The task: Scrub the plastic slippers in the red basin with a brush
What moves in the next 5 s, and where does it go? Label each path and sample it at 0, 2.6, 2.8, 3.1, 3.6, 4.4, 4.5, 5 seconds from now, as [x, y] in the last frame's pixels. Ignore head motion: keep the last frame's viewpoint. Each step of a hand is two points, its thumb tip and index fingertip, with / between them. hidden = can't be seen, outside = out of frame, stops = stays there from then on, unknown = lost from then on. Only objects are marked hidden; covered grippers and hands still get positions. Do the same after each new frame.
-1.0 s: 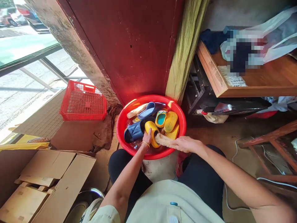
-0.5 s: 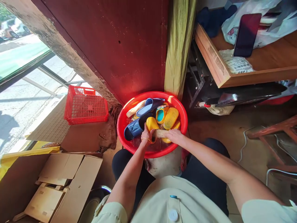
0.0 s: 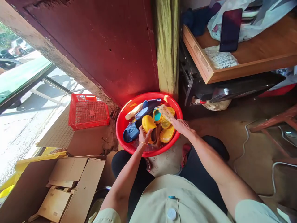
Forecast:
scrub brush with light blue handle: [167, 116] [165, 118] [167, 115] [160, 118] [155, 115] [152, 127] stops
yellow closed-toe slipper: [149, 128] [165, 138] stops
beige plastic slipper: hidden [141, 125] [146, 120] [153, 124] [152, 124] [154, 121] stops
left hand: [152, 129]/[145, 126] [136, 135]/[135, 124] [149, 130]/[140, 120] [158, 136]/[148, 125] [156, 136]/[148, 125] [156, 137]/[150, 127] [157, 136]/[151, 126] [154, 134]/[149, 126]
right hand: [172, 123]/[169, 118] [170, 125]/[166, 122] [171, 122]/[168, 117] [167, 130]/[162, 125] [160, 123]/[158, 117] [159, 134]/[155, 129] [162, 134]/[158, 128] [161, 136]/[157, 130]

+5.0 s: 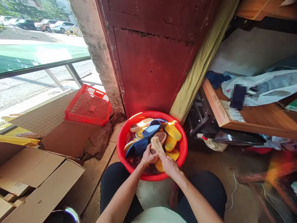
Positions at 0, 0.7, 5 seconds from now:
scrub brush with light blue handle: [158, 147] [169, 134] [164, 142]
beige plastic slipper: [159, 140] [157, 146] [164, 146]
left hand: [157, 154]/[152, 144] [152, 147]/[157, 148] [164, 160]/[160, 151]
right hand: [164, 159]/[160, 150] [171, 148]/[169, 140] [167, 155]/[165, 146]

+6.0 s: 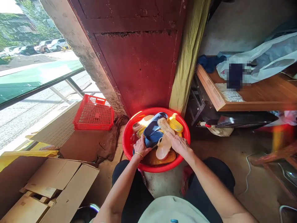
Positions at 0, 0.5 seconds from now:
dark blue slide slipper: [151, 134] [146, 141]

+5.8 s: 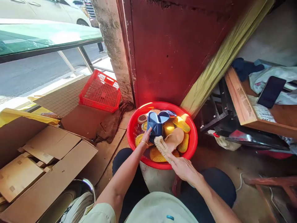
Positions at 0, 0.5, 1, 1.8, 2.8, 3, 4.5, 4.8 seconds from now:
scrub brush with light blue handle: [163, 149] [161, 126] [188, 128] [175, 129] [156, 134] [155, 134] [157, 134] [159, 130]
dark blue slide slipper: hidden [158, 126] [183, 135] [166, 132] stops
yellow sandal with white trim: [141, 140] [141, 140] [141, 140] [154, 137] [143, 147] [144, 146] [152, 143] [154, 139]
right hand: [171, 162]/[165, 151] [166, 136]/[164, 129] [189, 140]/[188, 132] [175, 139]/[174, 131] [157, 145]/[156, 140] [158, 143]/[157, 137] [158, 149]/[157, 140] [154, 147]/[161, 133]

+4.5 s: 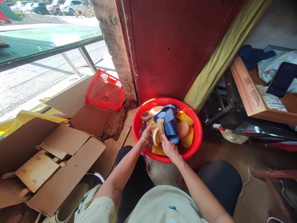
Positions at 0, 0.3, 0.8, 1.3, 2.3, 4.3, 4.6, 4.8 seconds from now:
scrub brush with light blue handle: [161, 129] [163, 125] [160, 120] [160, 134] [158, 139] [161, 139] [165, 140] [175, 138]
yellow sandal with white trim: [156, 136] [158, 132] [157, 133] [154, 130] [150, 125] [153, 135] [152, 129] [158, 122]
left hand: [151, 125]/[156, 128] [151, 124]/[154, 125] [162, 144]/[158, 127] unknown
right hand: [163, 144]/[162, 135] [159, 141]/[165, 128] [159, 131]/[160, 123] [167, 146]/[163, 137] [164, 150]/[160, 141] [170, 152]/[166, 146] [172, 150]/[167, 146] [181, 149]/[176, 141]

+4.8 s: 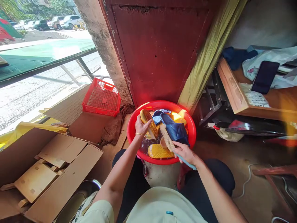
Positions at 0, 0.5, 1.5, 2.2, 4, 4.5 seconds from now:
scrub brush with light blue handle: [168, 139] [185, 128] [168, 133] [149, 136] [164, 125] hidden
yellow sandal with white trim: [149, 124] [156, 121] [169, 115] stops
yellow sandal with blue insole: hidden hidden [153, 130] [155, 131] [153, 133] [147, 132]
right hand: [173, 149]/[169, 142] [186, 138]/[186, 132] [171, 141]/[170, 135] [157, 146]/[153, 137] [166, 137]/[165, 130] unknown

